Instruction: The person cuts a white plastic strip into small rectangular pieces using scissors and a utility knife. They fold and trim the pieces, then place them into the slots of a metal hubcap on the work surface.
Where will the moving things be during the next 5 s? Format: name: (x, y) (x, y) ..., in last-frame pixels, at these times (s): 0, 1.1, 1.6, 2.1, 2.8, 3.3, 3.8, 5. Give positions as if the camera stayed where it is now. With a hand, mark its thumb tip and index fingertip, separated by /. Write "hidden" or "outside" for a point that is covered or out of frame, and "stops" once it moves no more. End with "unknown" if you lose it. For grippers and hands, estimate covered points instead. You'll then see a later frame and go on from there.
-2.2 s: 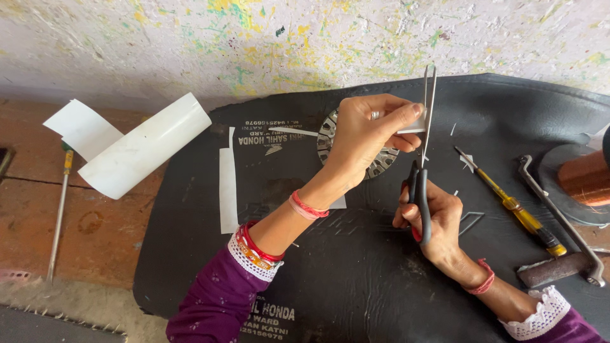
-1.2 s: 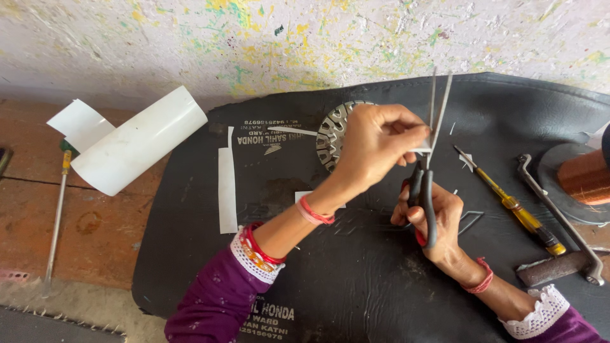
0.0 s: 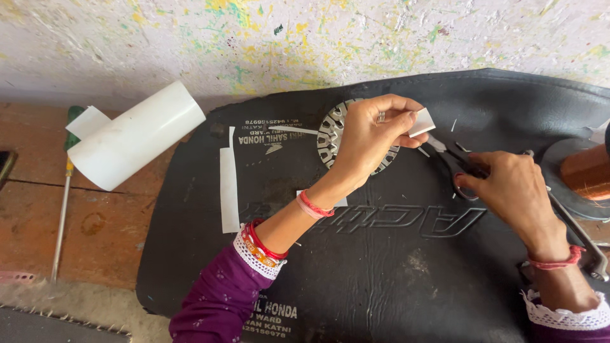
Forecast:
small white plastic piece: (420, 122) (436, 162) (422, 170) (411, 182) (406, 182) (405, 180) hidden (412, 168)
left hand: (413, 115)/(423, 113) (429, 164)/(433, 156) (406, 173)/(406, 175) (404, 186)/(396, 187) (401, 189)/(392, 192) (403, 181)/(395, 184) (397, 189)/(397, 186) (406, 172)/(409, 164)
right hand: (457, 176)/(471, 155) (439, 168)/(441, 158) (430, 178)/(432, 171) (421, 194)/(417, 182) (417, 191)/(420, 189) (417, 185)/(417, 179) (416, 182)/(412, 174) (418, 177)/(415, 161)

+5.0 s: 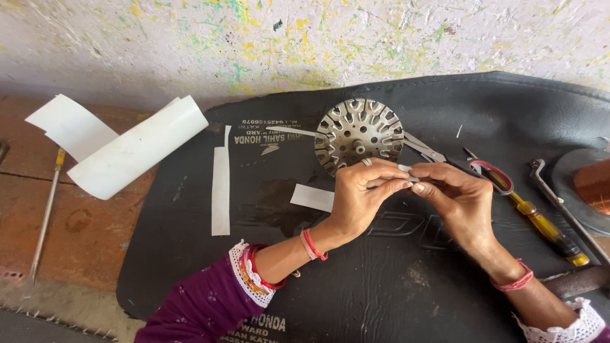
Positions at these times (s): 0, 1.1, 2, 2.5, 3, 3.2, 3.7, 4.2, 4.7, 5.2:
small white plastic piece: (411, 177) (413, 179) (416, 175) (416, 176) (415, 180) (414, 180) (413, 179) (406, 168) (399, 155) (403, 128)
round slotted metal disc: (358, 139) (358, 139) (358, 139) (358, 139) (358, 139) (358, 139) (358, 139) (358, 139) (358, 139) (362, 152)
left hand: (405, 182)/(408, 174) (408, 189)/(409, 173) (408, 186)/(410, 173) (407, 185)/(410, 175) (411, 189)/(411, 182) (410, 188)/(410, 184) (408, 185)/(408, 177) (396, 172)/(400, 168) (395, 162)/(397, 153) (393, 100)/(392, 105)
right hand: (417, 187)/(414, 170) (424, 184)/(423, 179) (426, 182)/(426, 175) (425, 182)/(426, 176) (423, 185)/(424, 180) (425, 184)/(423, 179) (422, 183)/(423, 179) (412, 182)/(414, 170) (406, 162)/(405, 157) (406, 133)/(410, 140)

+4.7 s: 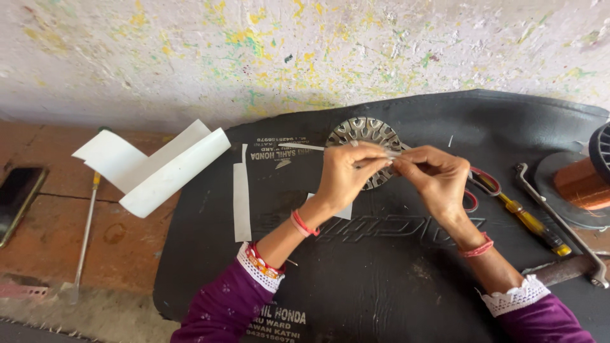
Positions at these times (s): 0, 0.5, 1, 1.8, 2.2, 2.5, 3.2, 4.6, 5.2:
scissors with black and red handles: (469, 185) (469, 185) (469, 185) (469, 185) (469, 185) (469, 185) (469, 185) (426, 165) (426, 171)
small white plastic piece: (393, 155) (395, 133) (394, 131) (400, 138) (399, 136) (395, 137) (405, 139) (392, 127) (407, 132)
left hand: (389, 161)/(391, 153) (386, 109)/(386, 114) (387, 118)/(379, 133) (395, 133)/(380, 139) (376, 115)/(364, 130) (381, 109)/(370, 124) (401, 131)/(403, 117) (394, 124)/(398, 118) (405, 128)/(409, 123)
right hand: (399, 162)/(398, 157) (398, 137)/(402, 143) (397, 134)/(400, 144) (400, 142)/(408, 155) (393, 147)/(404, 144) (391, 147)/(401, 138) (392, 151)/(411, 138) (430, 202)/(414, 187) (402, 220)/(420, 175)

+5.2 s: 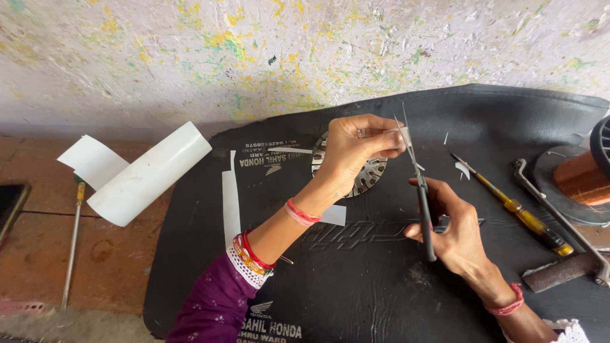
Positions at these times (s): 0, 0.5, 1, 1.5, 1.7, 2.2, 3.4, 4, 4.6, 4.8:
scissors with black and red handles: (420, 181) (423, 183) (426, 187) (427, 188) (428, 188) (429, 189) (465, 173) (459, 173) (427, 185) (430, 185)
small white plastic piece: (399, 138) (410, 149) (413, 153) (416, 154) (419, 163) (420, 171) (419, 166) (410, 153) stops
left hand: (397, 134)/(401, 128) (405, 145)/(409, 140) (410, 150)/(412, 143) (411, 150)/(411, 147) (413, 162)/(417, 158) (418, 167)/(420, 160) (417, 164)/(414, 157) (405, 146)/(405, 143) (407, 146)/(411, 137) (410, 153)/(413, 144)
right hand: (398, 232)/(415, 182) (399, 234)/(418, 186) (400, 236)/(424, 190) (399, 229)/(425, 191) (398, 232)/(426, 188) (399, 230)/(429, 193) (425, 201)/(445, 181) (418, 198)/(432, 181) (395, 225)/(423, 183) (398, 224)/(427, 183)

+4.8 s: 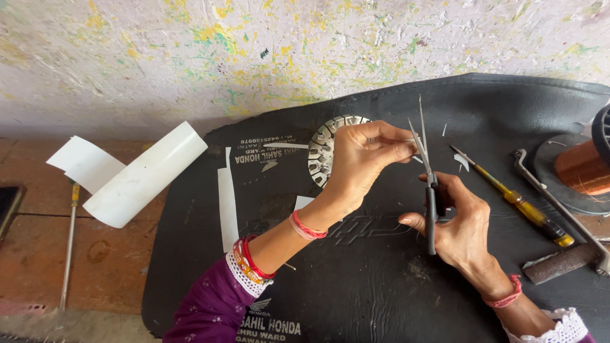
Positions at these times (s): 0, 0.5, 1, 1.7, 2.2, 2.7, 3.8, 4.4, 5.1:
scissors with black and red handles: (430, 179) (431, 184) (433, 188) (434, 187) (431, 188) (434, 190) (433, 160) (425, 172) (425, 172)
small white plastic piece: (413, 145) (417, 153) (418, 159) (419, 156) (418, 165) (423, 176) (397, 132) (396, 124) (394, 129)
left hand: (408, 147)/(412, 137) (410, 151)/(411, 148) (415, 156)/(415, 151) (415, 155)/(419, 147) (417, 160)/(423, 158) (422, 169)/(428, 169) (391, 127)/(393, 122) (381, 122)/(386, 113) (386, 135)/(391, 123)
right hand: (397, 220)/(427, 177) (399, 224)/(427, 181) (401, 228)/(431, 191) (402, 224)/(433, 195) (399, 226)/(432, 189) (399, 228)/(433, 187) (437, 192)/(458, 170) (394, 138)/(404, 113) (403, 136)/(402, 125)

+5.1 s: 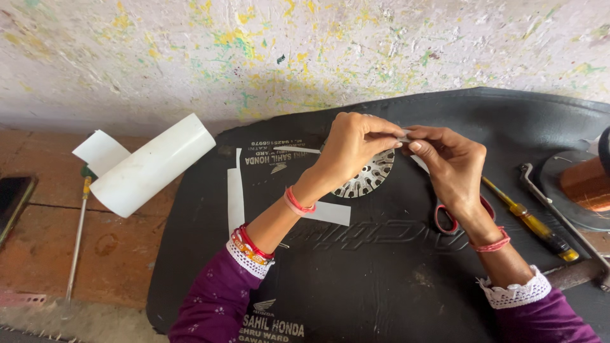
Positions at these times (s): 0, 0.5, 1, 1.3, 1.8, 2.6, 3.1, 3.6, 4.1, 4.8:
left hand: (397, 141)/(402, 130) (398, 132)/(399, 125) (409, 144)/(412, 136) (407, 142)/(410, 135) (402, 137)/(404, 133) stops
right hand: (413, 144)/(413, 133) (409, 144)/(413, 131) (421, 140)/(421, 135) (421, 141)/(420, 137) (414, 142)/(414, 133) (415, 142)/(415, 139) (412, 140)/(411, 130) (413, 142)/(413, 135) (418, 140)/(422, 139) (418, 141)/(427, 136)

